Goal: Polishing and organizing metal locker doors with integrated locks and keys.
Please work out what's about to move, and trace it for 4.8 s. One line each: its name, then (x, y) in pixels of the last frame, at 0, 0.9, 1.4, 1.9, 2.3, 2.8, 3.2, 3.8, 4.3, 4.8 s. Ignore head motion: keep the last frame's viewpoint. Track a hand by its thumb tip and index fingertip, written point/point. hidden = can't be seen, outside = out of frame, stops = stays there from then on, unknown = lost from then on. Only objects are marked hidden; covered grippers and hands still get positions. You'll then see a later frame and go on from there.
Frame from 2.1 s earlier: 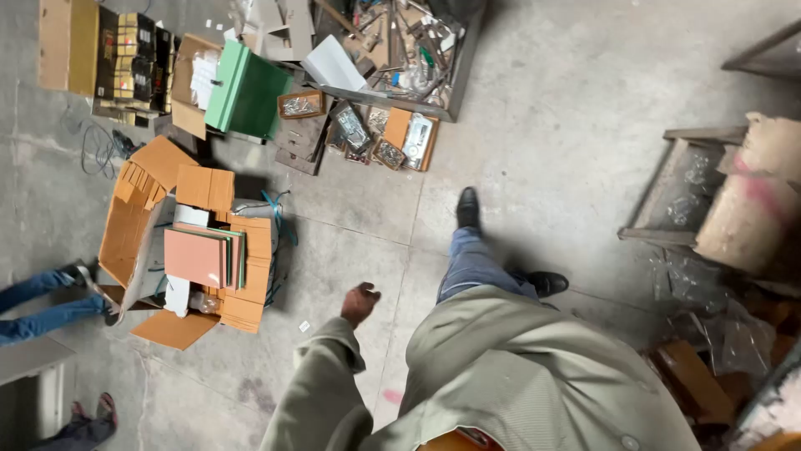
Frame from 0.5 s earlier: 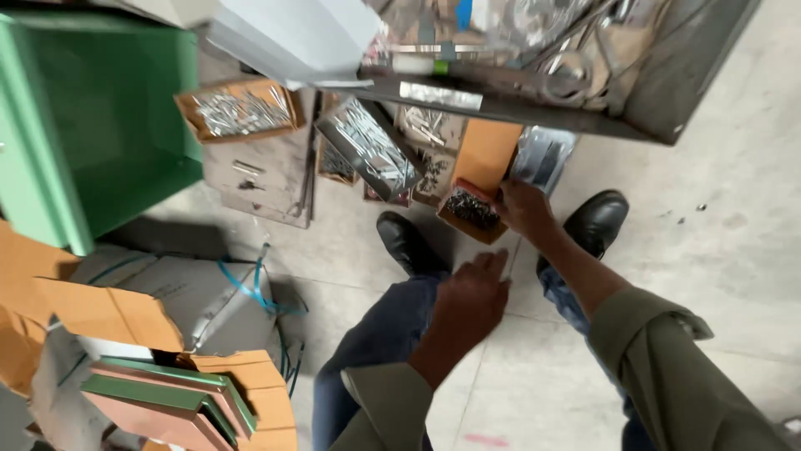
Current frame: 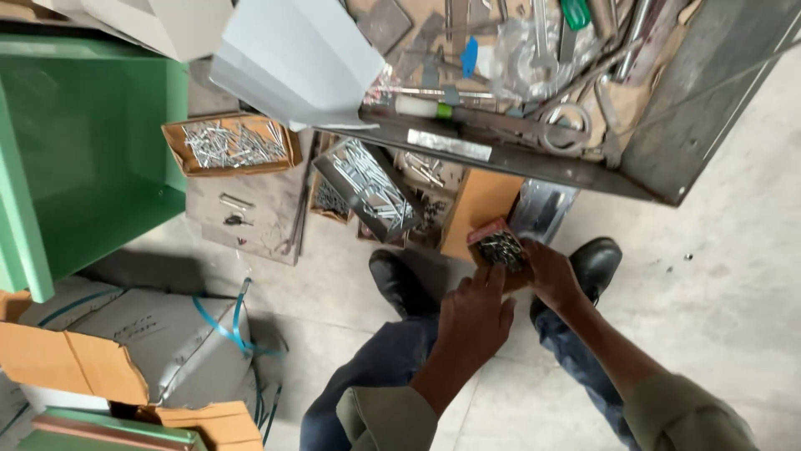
small red cardboard box of screws: (498, 251) (569, 249) stops
grey sheet with notched corner: (294, 63) (381, 35) outside outside outside outside outside hidden hidden hidden
small clear plastic bag of parts: (383, 85) (383, 85) (383, 85) (557, 95) (698, 135) (648, 341) (601, 300) (549, 290) (544, 302) (545, 308)
left hand: (512, 305)/(499, 269) (560, 344)/(550, 315) (551, 382)/(543, 336) (583, 429)/(580, 362) (569, 394)/(569, 343) (591, 290)/(602, 267) (555, 278)/(561, 255) (521, 255)/(531, 252) (537, 281)/(545, 260) (534, 273)/(536, 261)
right hand: (521, 263)/(520, 247) (372, 78)/outside (632, 60)/(626, 63) (575, 95)/(582, 61) (708, 93)/(708, 94) (646, 300)/(638, 284) (601, 288)/(603, 257) (586, 263)/(566, 249) (589, 273)/(575, 255) (587, 275)/(581, 255)

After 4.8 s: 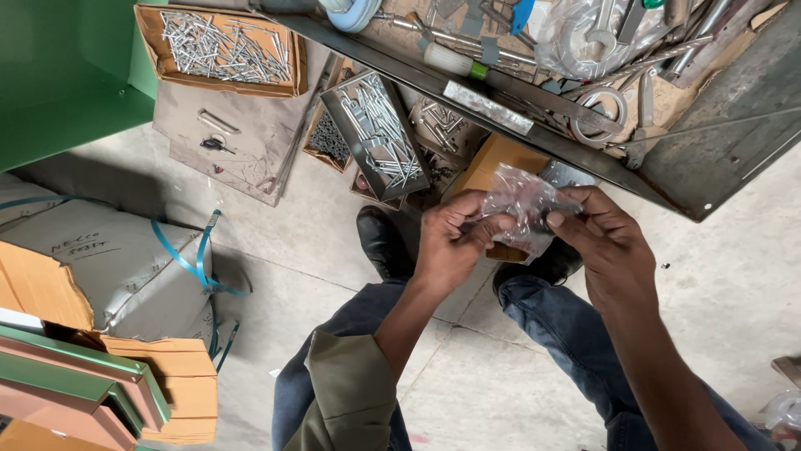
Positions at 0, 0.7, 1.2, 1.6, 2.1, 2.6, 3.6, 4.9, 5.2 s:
small clear plastic bag of parts: (526, 209) (530, 206) (546, 230) (531, 236) (549, 226) (557, 236) (457, 233) (509, 249) (507, 236)
dark metal tray of long screws: (376, 135) (376, 135) (376, 135) (376, 135) (376, 135) (376, 135) (392, 143) (509, 258) (507, 246)
left hand: (509, 220)/(510, 208) (524, 215)/(513, 174) (535, 241)/(548, 221) (531, 217)/(543, 226) (544, 220)/(550, 204) (538, 244)/(543, 236) (462, 251)/(457, 242) (495, 261)/(469, 235) (504, 266)/(486, 234)
right hand: (559, 211)/(551, 195) (561, 211)/(551, 200) (552, 228)/(572, 223) (533, 248)/(531, 249) (566, 233)/(555, 244) (566, 248)/(552, 249) (461, 171)/(461, 153) (546, 266)/(546, 251) (538, 262)/(539, 259)

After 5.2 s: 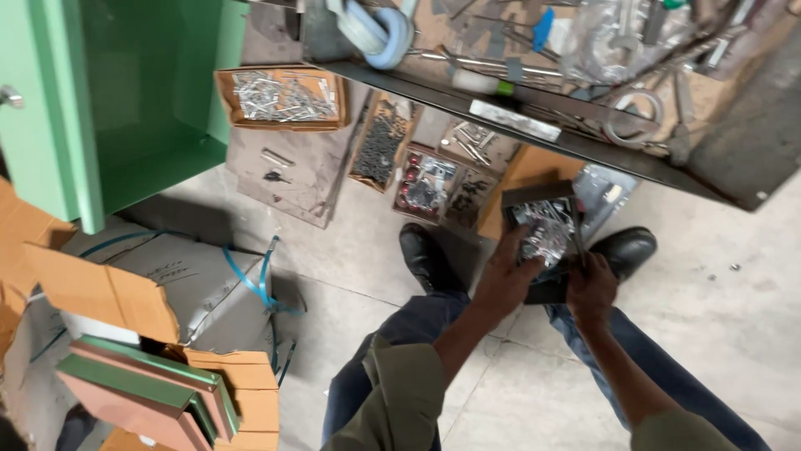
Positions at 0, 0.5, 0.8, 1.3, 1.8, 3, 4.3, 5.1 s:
small clear plastic bag of parts: (546, 231) (528, 232) (528, 232) (528, 232) hidden hidden hidden hidden
dark metal tray of long screws: (544, 241) (524, 238) (524, 238) (524, 238) (524, 238) hidden hidden hidden
left hand: (538, 260)/(524, 226) (528, 307)/(516, 267) outside outside outside unknown
right hand: (573, 259)/(575, 256) (545, 277)/(567, 261) (595, 407)/(523, 394) outside outside unknown

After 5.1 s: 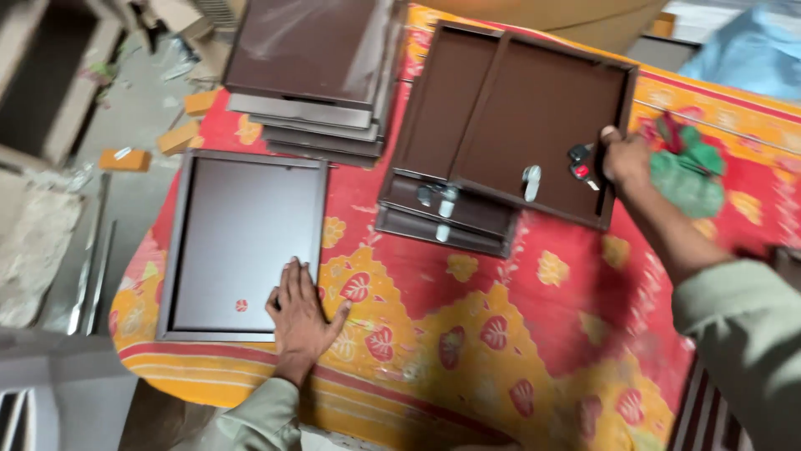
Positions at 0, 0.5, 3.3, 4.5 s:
brown locker door without lock: (245, 246) (199, 233) stops
brown locker door with black and red keys: (548, 128) (527, 325) (583, 250) (583, 250)
brown locker door with blue and red keys: (791, 312) (791, 312) (766, 328) (681, 147)
left hand: (349, 302)/(304, 264) (467, 350)/(455, 324) (689, 339)/(678, 297) (552, 161)/(551, 133)
right hand: (608, 128)/(620, 147) (610, 326)/(615, 320) outside (670, 191)/(687, 191)

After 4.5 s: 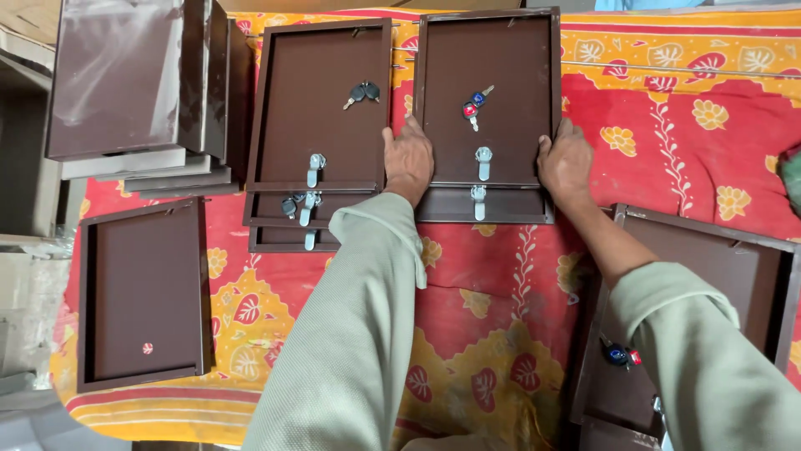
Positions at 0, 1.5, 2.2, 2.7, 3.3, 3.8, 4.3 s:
brown locker door with blue and red keys: (487, 100) (465, 173) stops
brown locker door with blue and red keys: (695, 301) (682, 325) (509, 81) (502, 95) (473, 84) stops
brown locker door with blue and red keys: (616, 437) (616, 437) (616, 437) (616, 437) (667, 375) (367, 157) (289, 83)
left hand: (415, 142)/(406, 115) (596, 331)/(575, 299) (431, 84)/(424, 78) (439, 97)/(407, 70) (583, 412)/(558, 348) (325, 163)/(314, 146) (262, 83)/(265, 85)
right hand: (544, 137)/(562, 132) (751, 417)/(770, 422) (579, 99)/(586, 103) (612, 118)/(632, 106) outside/(777, 445) (505, 227)/(516, 230) (344, 81)/(346, 73)

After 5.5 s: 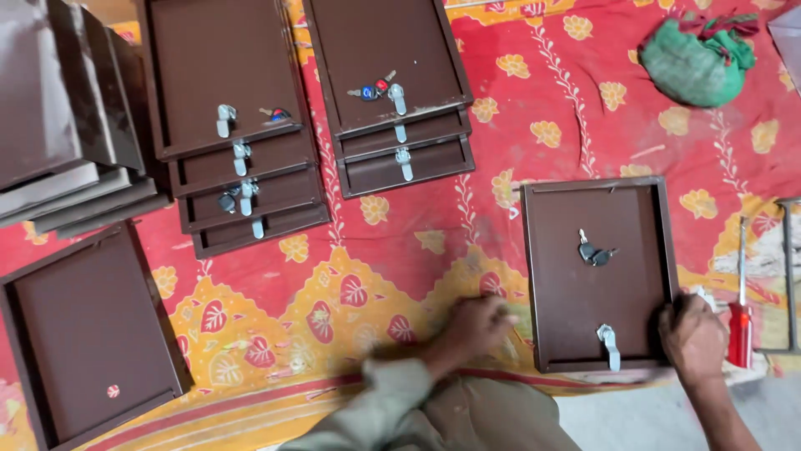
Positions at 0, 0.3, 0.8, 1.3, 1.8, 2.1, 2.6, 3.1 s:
brown locker door with black keys: (601, 276) (630, 300) (494, 51) (404, 20) (406, 23) (409, 35) stops
left hand: (514, 320)/(502, 313) (558, 307)/(544, 294) (420, 90)/(400, 89) (340, 23)/(330, 25) (346, 19)/(326, 24) (367, 52)/outside (422, 316)/(415, 284) (424, 322)/(419, 288)
right hand: (668, 306)/(689, 318) (690, 364)/(694, 367) (577, 76)/(592, 86) outside/(483, 4) outside (478, 44)/outside (601, 267)/(601, 251) (586, 238)/(588, 232)

